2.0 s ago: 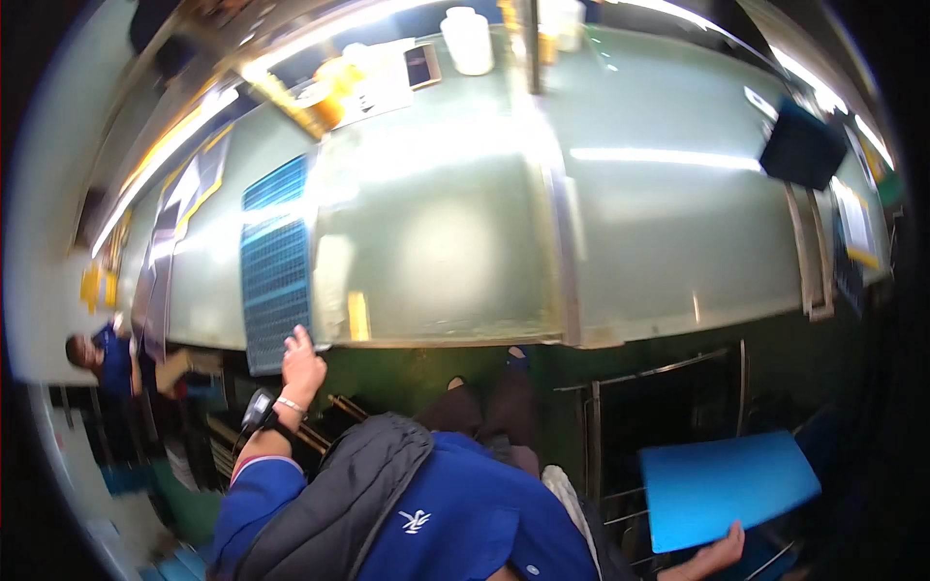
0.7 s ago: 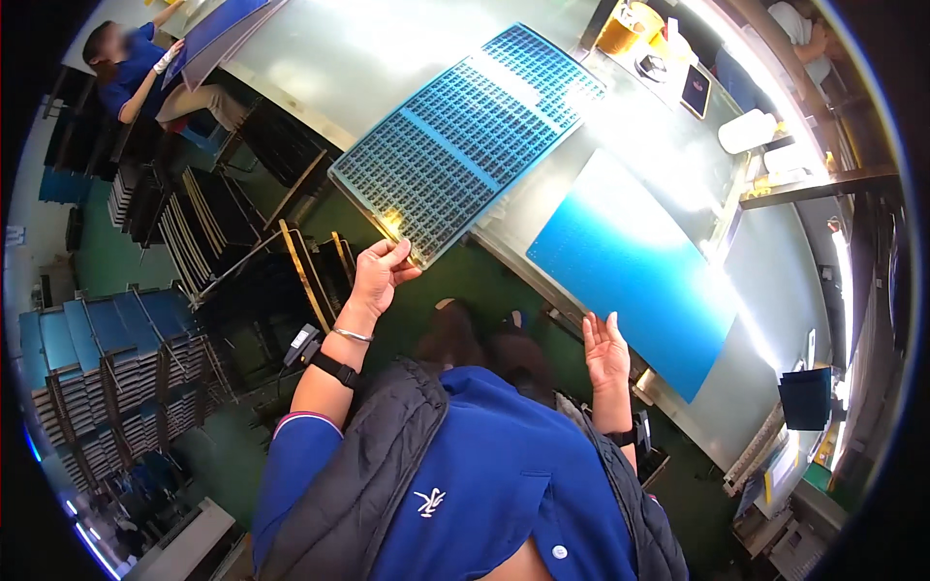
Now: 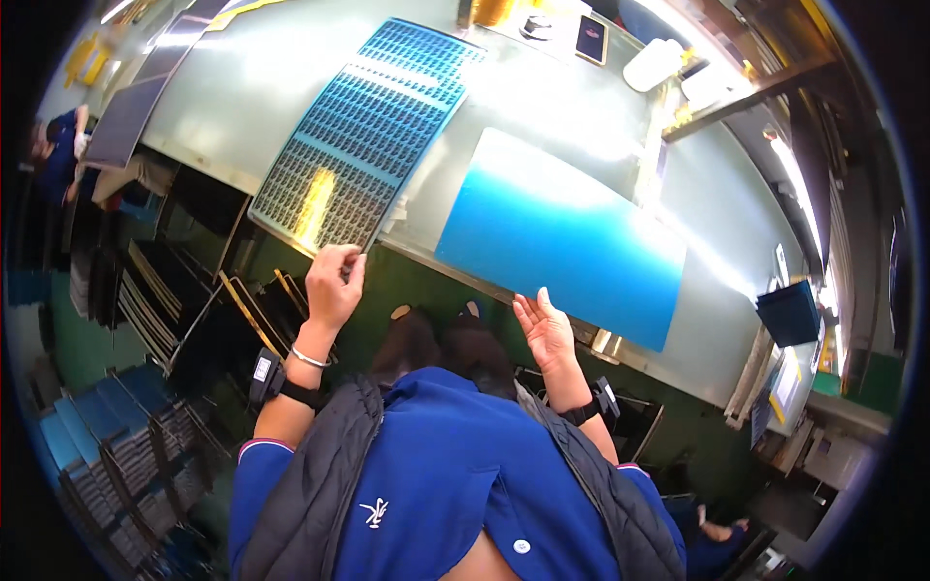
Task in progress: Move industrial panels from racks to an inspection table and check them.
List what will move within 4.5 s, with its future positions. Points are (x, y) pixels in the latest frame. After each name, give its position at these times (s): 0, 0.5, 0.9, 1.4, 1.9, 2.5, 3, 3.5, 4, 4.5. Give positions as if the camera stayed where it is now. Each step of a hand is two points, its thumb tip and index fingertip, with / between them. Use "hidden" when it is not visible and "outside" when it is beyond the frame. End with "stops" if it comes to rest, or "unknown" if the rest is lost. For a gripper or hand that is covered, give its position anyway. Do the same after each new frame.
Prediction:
blue panel: (363, 138) (352, 133) (349, 140) (345, 145) (346, 141) (328, 140) (319, 115) (331, 147) stops
blue panel: (564, 235) (573, 241) (546, 230) (500, 216) stops
transparent film with black circuit pattern: (363, 138) (352, 133) (350, 140) (346, 144) (347, 140) (330, 139) outside (441, 234) (471, 267) (550, 237)
left hand: (359, 258)/(353, 249) (469, 195)/(448, 176) (351, 283)/(349, 254) (358, 273)/(348, 269) (371, 277)/(369, 266) (341, 219)/(345, 209) (354, 160)/(345, 135) (328, 258)/(354, 263) (338, 243)/(345, 237) (442, 238)/(462, 199)
right hand: (544, 288)/(533, 292) (543, 292)/(572, 257) (534, 252)/(542, 214) (422, 146)/(411, 124) (438, 172)/(415, 129) (424, 150)/(409, 147) outside (463, 314)/(452, 310) (587, 376)/(579, 374) (669, 325)/(674, 317)

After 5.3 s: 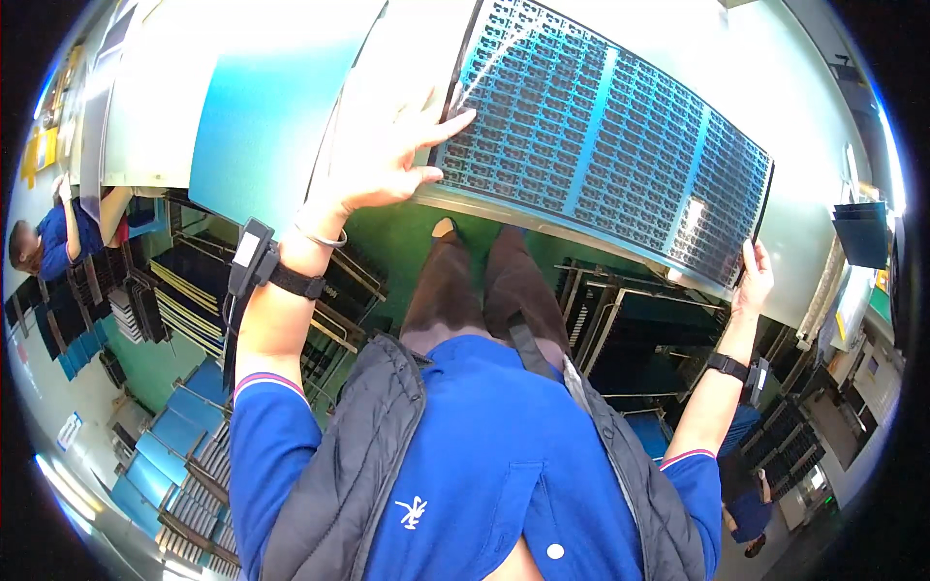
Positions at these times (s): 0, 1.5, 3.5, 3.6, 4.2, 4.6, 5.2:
blue panel: (610, 148) (623, 150) (614, 127) (614, 128) (605, 120) (615, 121) (628, 178)
transparent film with black circuit pattern: (610, 148) (600, 156) (613, 125) (613, 126) (605, 120) (612, 114) (611, 150)
left hand: (438, 173)/(473, 115) (424, 178)/(461, 120) (551, 54)/outside (552, 54)/outside (136, 399)/(129, 418) (502, 163)/(456, 111) (460, 143)/(445, 118)
right hand: (749, 244)/(752, 236) (749, 177)/(757, 164) (748, 160)/(763, 154) (747, 159)/(761, 153) (716, 226)/(741, 205) (705, 243)/(732, 222) (708, 283)/(709, 265)

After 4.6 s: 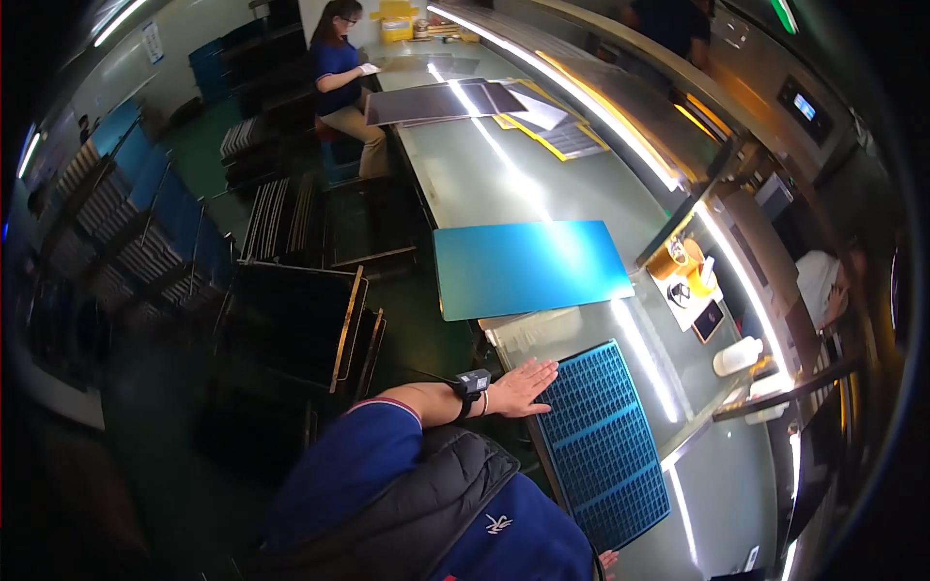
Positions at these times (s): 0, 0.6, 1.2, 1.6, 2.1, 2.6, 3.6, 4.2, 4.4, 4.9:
blue panel: (530, 267) (530, 267) (533, 270) (541, 258) (523, 317) (521, 315) (527, 325) (593, 494) outside outside
blue panel: (603, 443) (586, 458) (607, 438) (610, 447) stops
transparent film with black circuit pattern: (603, 443) (586, 458) hidden hidden hidden hidden hidden hidden hidden hidden
transparent film with black circuit pattern: hidden hidden hidden (541, 258) (523, 317) (522, 316) (527, 326) (571, 383) (588, 370) (584, 359)
left hand: (547, 408)/(556, 371) (540, 383)/(545, 369) (437, 311)/(458, 296) (447, 261)/(448, 257) (445, 332)/(435, 303) (438, 390)/(453, 380) (466, 387)/(473, 381) (547, 348)/(540, 351) (533, 314)/(529, 317) (528, 315)/(525, 315)
right hand: (590, 553)/(620, 547) (577, 569)/(587, 557) (656, 510)/(676, 523) (582, 441)/(587, 433) (507, 366)/(499, 364) (506, 364)/(504, 361) (521, 383)/(512, 375) (559, 539)/(569, 533) outside outside

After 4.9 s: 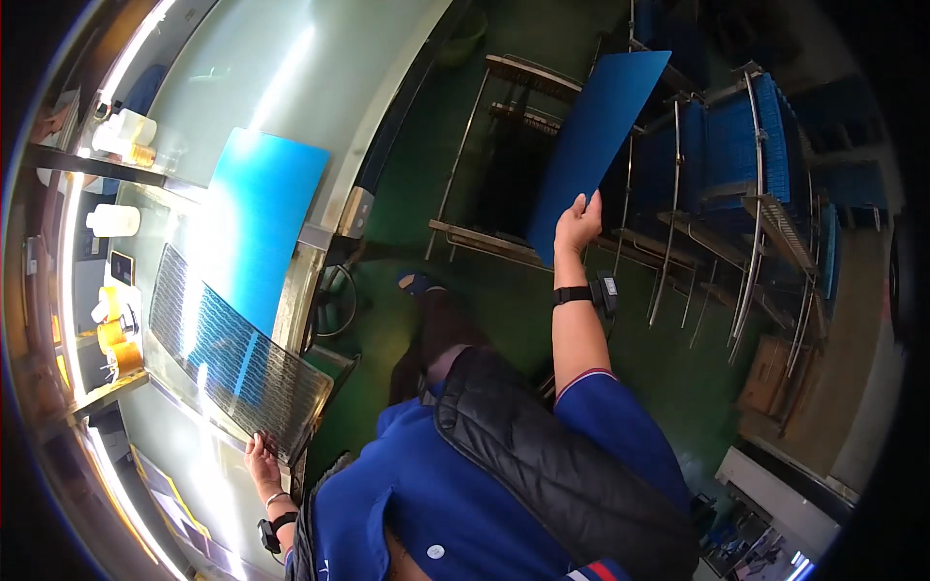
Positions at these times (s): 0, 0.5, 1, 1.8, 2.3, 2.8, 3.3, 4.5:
blue panel: (596, 142) (559, 136) hidden hidden hidden hidden hidden hidden
blue panel: (250, 254) (250, 254) (250, 254) (250, 254) (250, 254) (250, 254) (250, 254) (264, 267)
transparent film with black circuit pattern: (232, 353) (235, 353) (220, 368) (294, 317) (249, 276) stops
left hand: (255, 434)/(257, 436) (257, 437)/(260, 438) (232, 451)/(230, 446) (314, 431)/(314, 442) (256, 391)/(233, 376) (270, 397)/(240, 379) (270, 397)/(240, 379) (277, 409)/(248, 384)
right hand: (583, 195)/(595, 188) (554, 182)/(564, 172) (522, 136)/(572, 130) (369, 158)/(366, 158) (330, 113)/(326, 104) (336, 111)/(334, 100) (335, 112)/(333, 102) (262, 131)/(255, 123)

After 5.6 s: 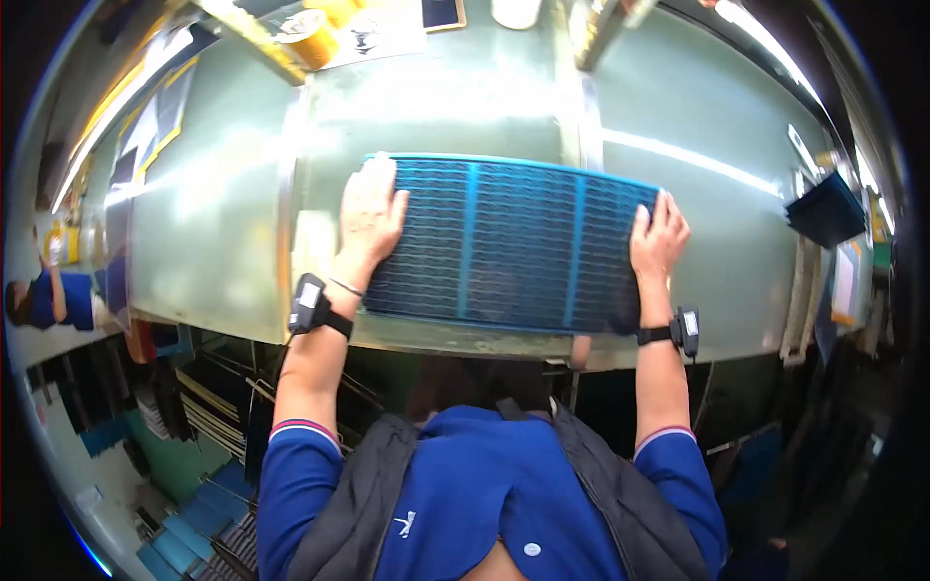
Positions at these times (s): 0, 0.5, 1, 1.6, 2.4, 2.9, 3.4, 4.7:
blue panel: (511, 244) (524, 243) (515, 243) (505, 246) (816, 142) hidden hidden hidden
transparent film with black circuit pattern: (511, 244) (525, 243) (515, 243) (505, 246) (812, 136) hidden hidden hidden
blue panel with black striped film: hidden hidden hidden hidden hidden hidden (826, 59) (274, 314)
left hand: (403, 193)/(391, 162) (387, 188)/(378, 159) (390, 195)/(362, 161) (387, 328)/(352, 284) unknown
right hand: (642, 212)/(663, 193) (635, 325)/(671, 273) (627, 216)/(655, 184) (609, 357)/(644, 318) (833, 289)/(833, 278) unknown

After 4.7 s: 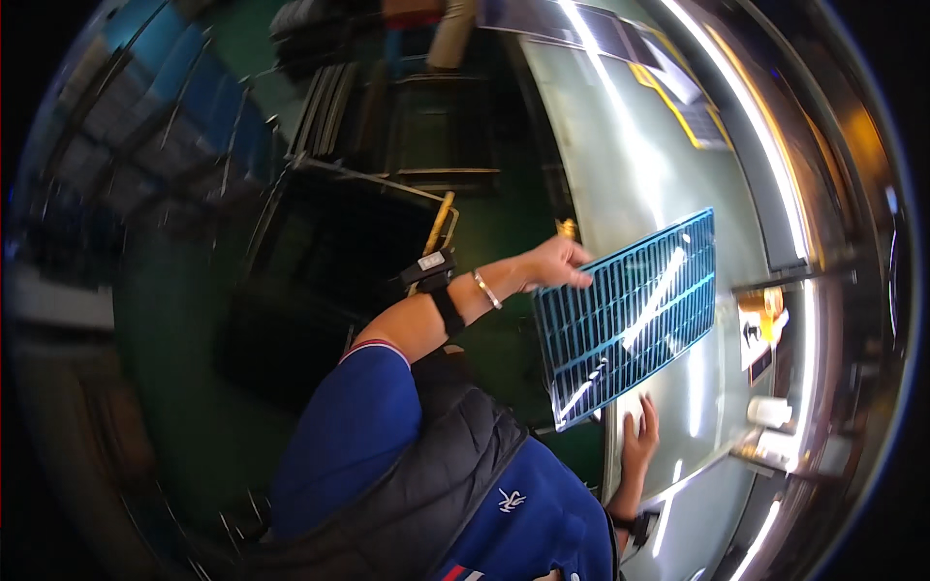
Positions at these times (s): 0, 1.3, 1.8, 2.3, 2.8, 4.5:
blue panel with black striped film: (631, 317) (599, 252) (599, 252) (599, 252) (589, 233) (620, 253)
blue panel: hidden (315, 216) (674, 229) (638, 440) (640, 420) (680, 423)
left hand: (585, 281)/(591, 274) (250, 198)/(249, 205) (625, 313)/(633, 292) (573, 412)/(566, 414) (539, 298)/(539, 286) (535, 336)/(544, 337)
right hand: (629, 417)/(640, 400) (638, 387)/(649, 375) (630, 396)/(630, 364) (615, 509)/(615, 502) (615, 498)/(615, 493) (637, 340)/(651, 317)

